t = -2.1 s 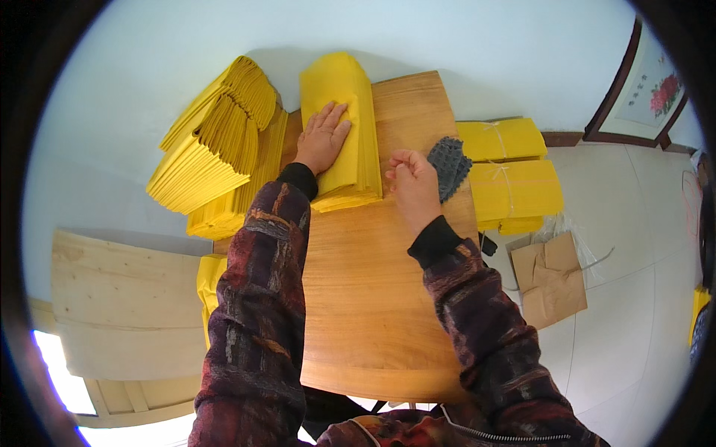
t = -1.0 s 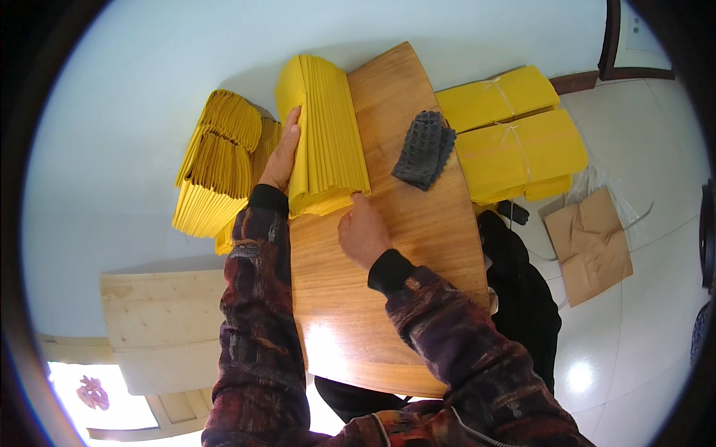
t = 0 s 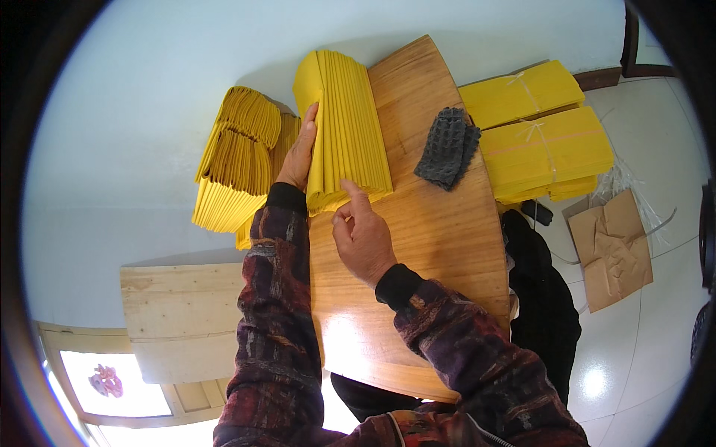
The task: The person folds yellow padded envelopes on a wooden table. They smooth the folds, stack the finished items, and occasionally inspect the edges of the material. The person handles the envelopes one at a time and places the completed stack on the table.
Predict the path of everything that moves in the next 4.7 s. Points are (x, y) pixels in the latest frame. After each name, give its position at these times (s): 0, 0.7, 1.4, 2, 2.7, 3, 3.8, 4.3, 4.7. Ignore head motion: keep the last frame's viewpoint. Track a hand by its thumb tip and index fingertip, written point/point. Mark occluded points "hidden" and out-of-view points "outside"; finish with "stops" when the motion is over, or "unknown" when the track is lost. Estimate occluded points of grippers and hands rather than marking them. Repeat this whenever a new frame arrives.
right hand: (337, 219)/(344, 185) (336, 219)/(343, 184) (327, 227)/(332, 188) (326, 229)/(338, 192) (341, 221)/(340, 189) (336, 225)/(339, 189) (334, 222)/(337, 193) (334, 221)/(334, 194) (354, 202)/(370, 173)

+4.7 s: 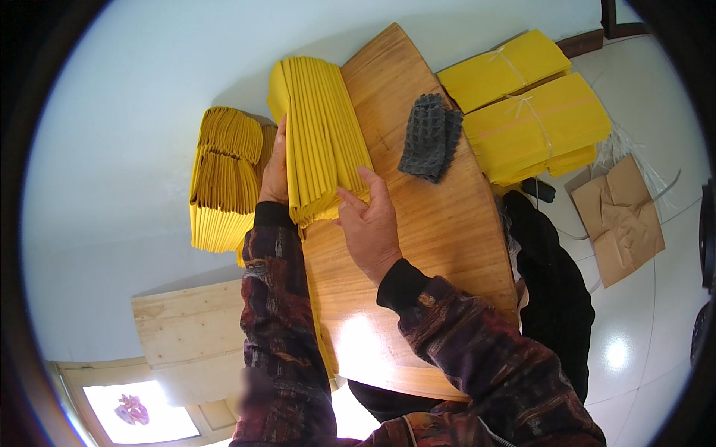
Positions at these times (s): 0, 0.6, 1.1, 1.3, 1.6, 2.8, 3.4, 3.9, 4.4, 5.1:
right hand: (341, 208)/(354, 175) (341, 202)/(346, 182) (345, 200)/(356, 180) (346, 196)/(356, 180) (347, 196)/(350, 183) (336, 218)/(345, 186) (333, 222)/(341, 187) (333, 217)/(339, 184) (332, 218)/(343, 182) (339, 198)/(347, 164)

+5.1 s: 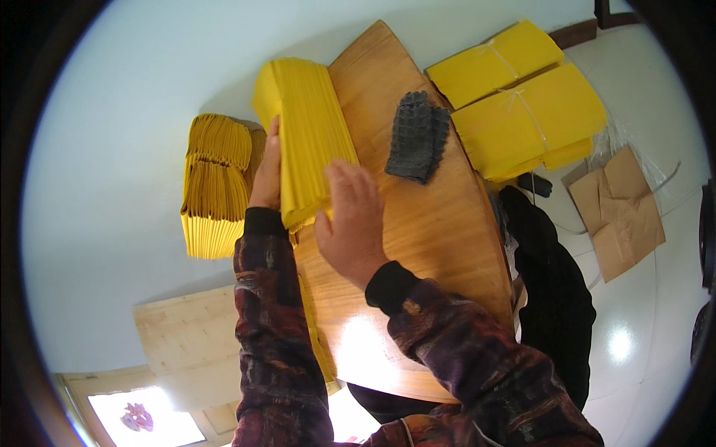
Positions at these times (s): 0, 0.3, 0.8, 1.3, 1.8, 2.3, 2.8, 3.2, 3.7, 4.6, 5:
bunch of unfolded, crinkled yellow sheets: hidden hidden (288, 323) (288, 323) (288, 323) (288, 323) (298, 330) (300, 324) (300, 323) (304, 311) (304, 316)
left hand: (275, 136)/(285, 120) (296, 129)/(290, 110) (288, 153)/(279, 128) (304, 160)/(297, 135) (377, 327)/(347, 297) (323, 379)/(313, 376) (326, 374)/(329, 359) (329, 367)/(330, 357) (329, 365)/(330, 355) (319, 357)/(321, 347) (319, 361)/(323, 355)
right hand: (326, 208)/(333, 171) (346, 186)/(345, 166) (357, 173)/(358, 163) (355, 179)/(354, 167) (381, 200)/(380, 189) (413, 295)/(405, 289) (331, 377)/(318, 373) (327, 368)/(322, 364) (321, 365)/(322, 359) (351, 326)/(338, 308) (442, 144)/(441, 109)

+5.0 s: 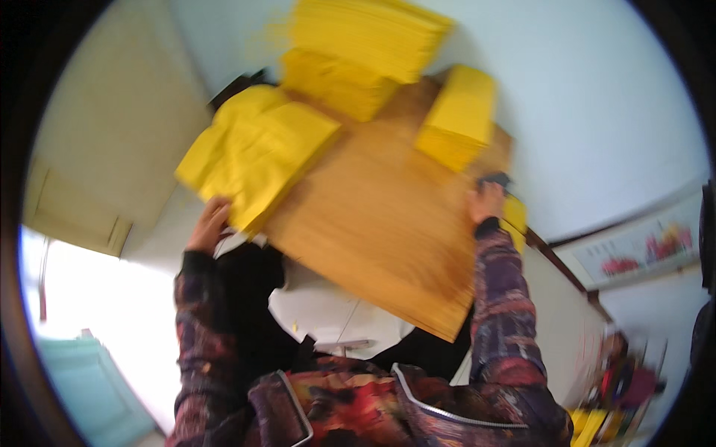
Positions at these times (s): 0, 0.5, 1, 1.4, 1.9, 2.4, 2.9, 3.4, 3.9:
left hand: (226, 206)/(230, 204) (230, 205)/(244, 200) (237, 215)/(247, 193) (237, 214)/(248, 198) (237, 210)/(244, 206) (227, 213)/(232, 208) (223, 214)/(228, 211) (236, 207)/(244, 205) (242, 205)/(250, 200)
right hand: (472, 192)/(486, 184) (445, 205)/(448, 200) (264, 223)/(263, 217) (269, 211)/(271, 210) (268, 215)/(262, 206) (422, 185)/(419, 198) (490, 188)/(496, 189) (460, 190)/(464, 192) (265, 213)/(269, 207)

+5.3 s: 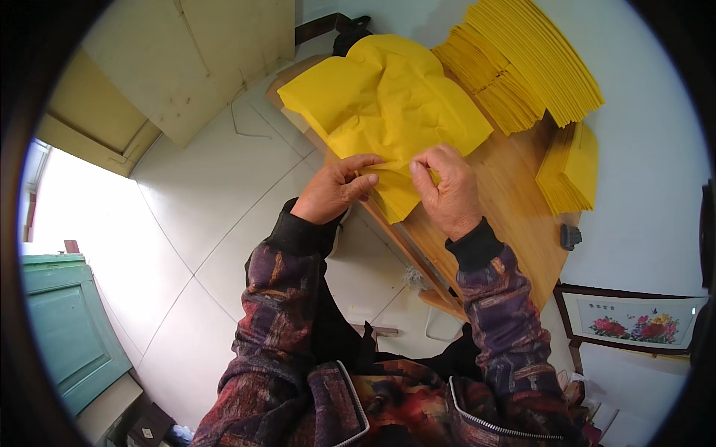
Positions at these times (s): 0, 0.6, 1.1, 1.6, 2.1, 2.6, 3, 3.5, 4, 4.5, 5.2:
right hand: (418, 164)/(419, 166) (405, 212)/(411, 202) (411, 195)/(415, 200) (417, 180)/(422, 194) (418, 171)/(424, 183) (418, 161)/(424, 172) (419, 164)/(421, 166) (415, 186)/(421, 170) (416, 186)/(421, 174) (417, 182)/(422, 178) (409, 186)/(417, 182)

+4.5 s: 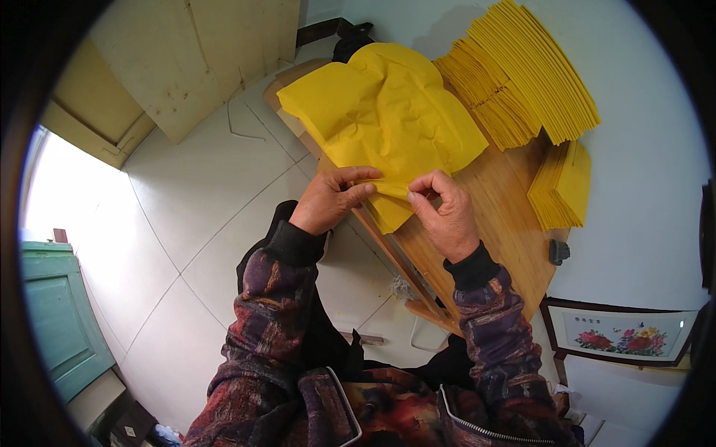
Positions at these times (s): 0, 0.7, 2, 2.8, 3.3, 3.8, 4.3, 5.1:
bunch of unfolded, crinkled yellow sheets: (383, 120) (381, 119) (381, 119) (394, 115) (402, 117) (403, 118) stops
left hand: (375, 188)/(379, 178) (374, 196)/(378, 178) (374, 195)/(375, 176) (359, 186)/(358, 167) (353, 171)/(354, 174) (355, 169)/(356, 172) (360, 176)/(359, 169) (363, 160)/(366, 155)
right hand: (411, 194)/(417, 190) (404, 197)/(411, 194) (410, 187)/(419, 186) (391, 156)/(397, 158) (414, 165)/(421, 160) (385, 219)/(394, 203) (387, 217)/(392, 203) (405, 190)/(404, 195)

